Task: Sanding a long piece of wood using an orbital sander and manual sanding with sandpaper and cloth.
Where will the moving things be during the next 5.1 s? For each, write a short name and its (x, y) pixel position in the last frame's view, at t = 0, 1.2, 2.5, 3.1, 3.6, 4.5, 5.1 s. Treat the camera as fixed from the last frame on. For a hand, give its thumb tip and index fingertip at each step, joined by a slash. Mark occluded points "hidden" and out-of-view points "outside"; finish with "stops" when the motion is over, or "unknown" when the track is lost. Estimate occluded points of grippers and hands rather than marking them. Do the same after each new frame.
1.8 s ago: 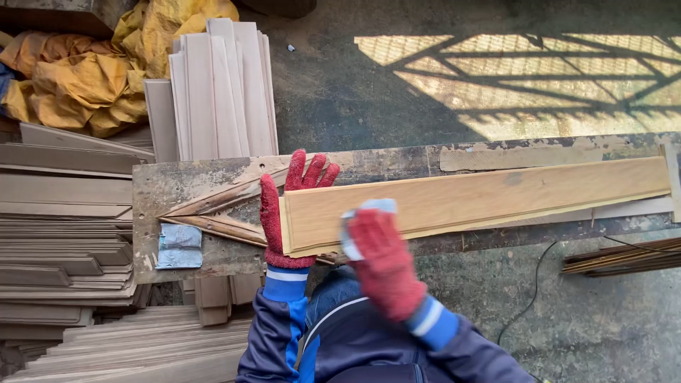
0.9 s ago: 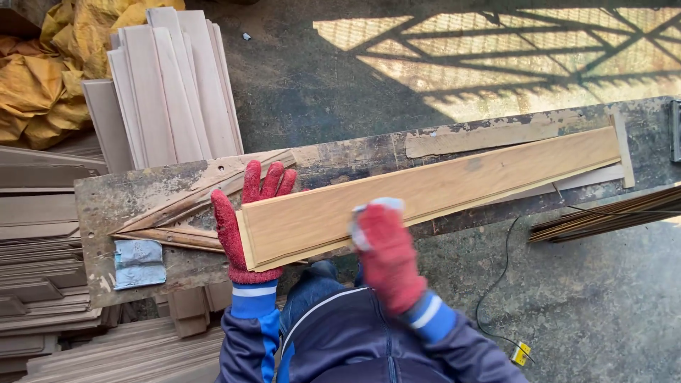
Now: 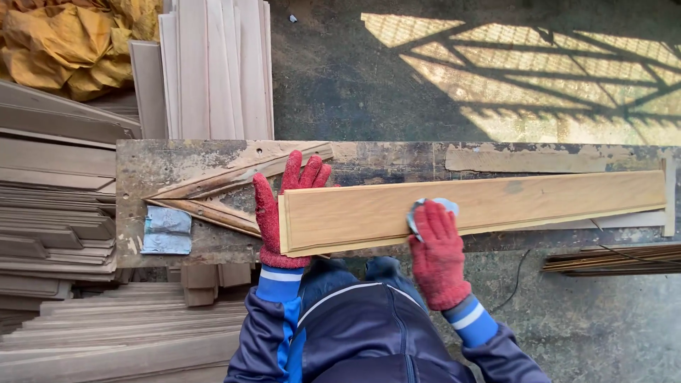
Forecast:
long honey-colored wooden plank: (473, 204) (488, 207) (483, 201) (480, 202) (474, 199) (414, 197) (448, 207)
folded pale blue sandpaper: (432, 214) (310, 225) (383, 214) (486, 225) (405, 213) (562, 201) (566, 207)
left hand: (254, 180)/(297, 156) (258, 192)/(305, 166) (254, 192)/(296, 165) (258, 189)/(298, 164) (241, 187)/(287, 159) (226, 287)/(234, 255) (325, 249)/(299, 238)
right hand: (406, 239)/(413, 207) (291, 264)/(290, 221) (369, 241)/(366, 213) (464, 244)/(472, 220) (392, 236)/(390, 208) (539, 205)/(551, 188) (547, 216)/(548, 202)

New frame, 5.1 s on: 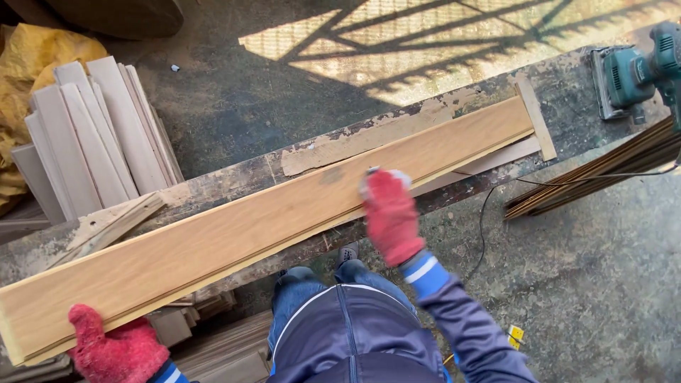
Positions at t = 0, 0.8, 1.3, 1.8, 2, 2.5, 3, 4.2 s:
folded pale blue sandpaper: (384, 182) (399, 179) (400, 179) (378, 193) (292, 229) (233, 253) (245, 218) (218, 231)
left hand: (77, 316)/(69, 307) (90, 320)/(87, 310) (87, 310)/(86, 303) (81, 308)/(82, 299) (83, 306)/(87, 301) (85, 306)/(95, 301) (97, 302)/(112, 299) (107, 300)/(116, 289)
right hand: (371, 197)/(362, 183) (382, 196)/(385, 174) (386, 196)/(387, 173) (364, 213)/(363, 188) (280, 257)/(269, 227) (230, 289)/(209, 256) (235, 248)/(220, 226) (218, 268)/(201, 231)

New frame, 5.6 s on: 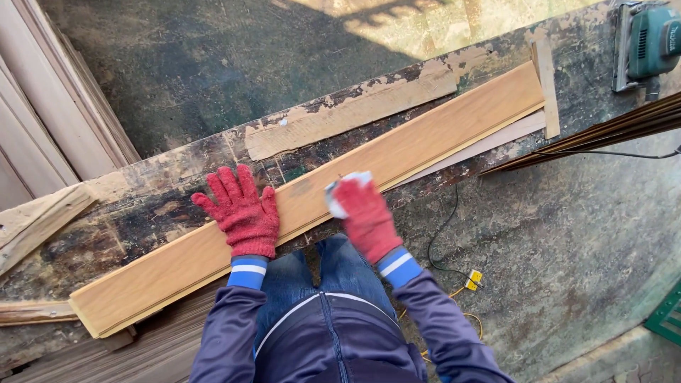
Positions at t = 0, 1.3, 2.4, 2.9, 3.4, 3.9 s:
folded pale blue sandpaper: (348, 193) (318, 208) (398, 164) (369, 149) (355, 161) (358, 179)
left hand: (269, 188)/(242, 167) (268, 189)/(243, 168) (263, 189)/(239, 168) (263, 187)/(238, 165) (305, 175)/(275, 158) (303, 175)/(273, 160)
right hand: (348, 208)/(337, 185) (312, 223)/(305, 203) (383, 170)/(381, 154) (353, 168)/(355, 146) (346, 186)/(342, 158) (365, 204)/(348, 180)

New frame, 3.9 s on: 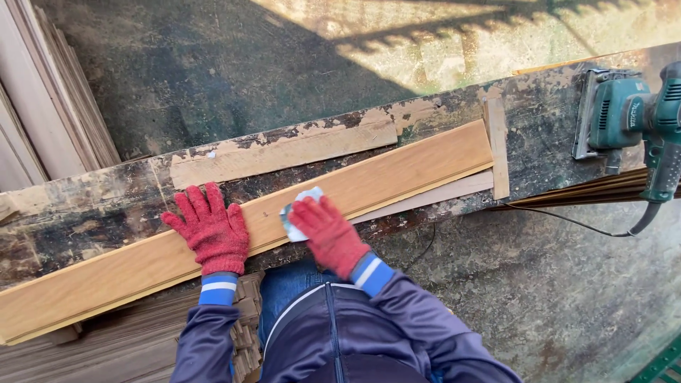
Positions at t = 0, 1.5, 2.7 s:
long honey-colored wooden plank: (255, 226) (251, 216) (269, 214)
folded pale blue sandpaper: (302, 214) (273, 233) (415, 180)
left hand: (238, 205)/(211, 186) (243, 198)/(218, 175) (350, 214)/(325, 161)
right hand: (306, 240)/(291, 213) (277, 261)/(257, 236) (401, 192)/(401, 170)

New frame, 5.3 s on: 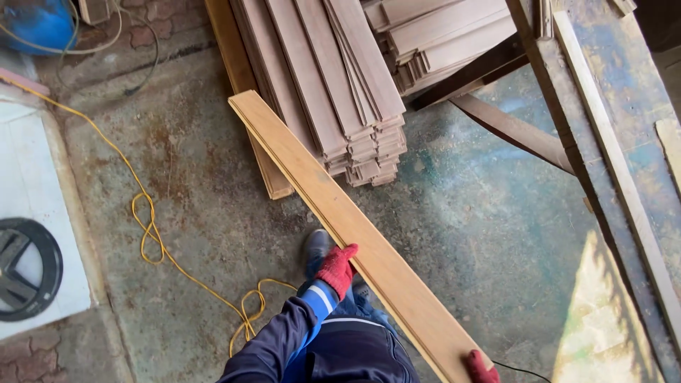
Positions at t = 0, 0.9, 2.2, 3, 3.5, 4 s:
long honey-colored wooden plank: (346, 221) (277, 110) (249, 75) stops
left hand: (353, 244)/(351, 243) (268, 118)/(273, 125) (253, 150)/(253, 146) unknown
right hand: (467, 352)/(464, 349) (322, 209)/(323, 215) (325, 203)/(331, 205) (433, 374)/(431, 362) outside outside

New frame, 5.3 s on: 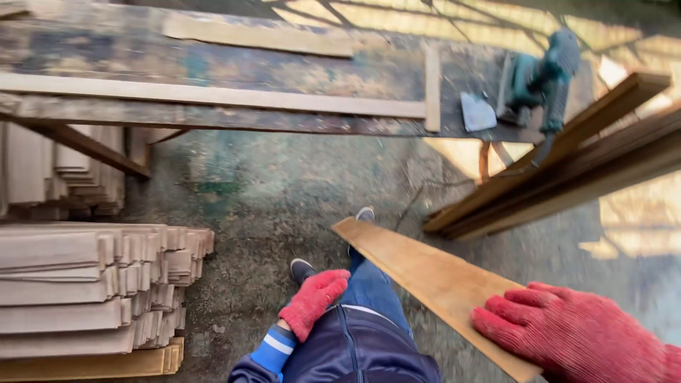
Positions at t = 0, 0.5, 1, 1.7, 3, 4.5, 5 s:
long light brown wooden plank: (436, 282) (346, 193) (307, 114) (241, 100) (290, 129) (140, 64) (140, 64)
teal orbital sander: (537, 83) (537, 83) (537, 83) (537, 83) (566, 113) (270, 112) (265, 100)
left hand: (344, 284)/(349, 276) (304, 213)/(308, 195) (308, 127)/(303, 129) (236, 112)/(223, 104) (303, 126)/(273, 105) (295, 96)/(314, 104) (280, 70)/(297, 69)

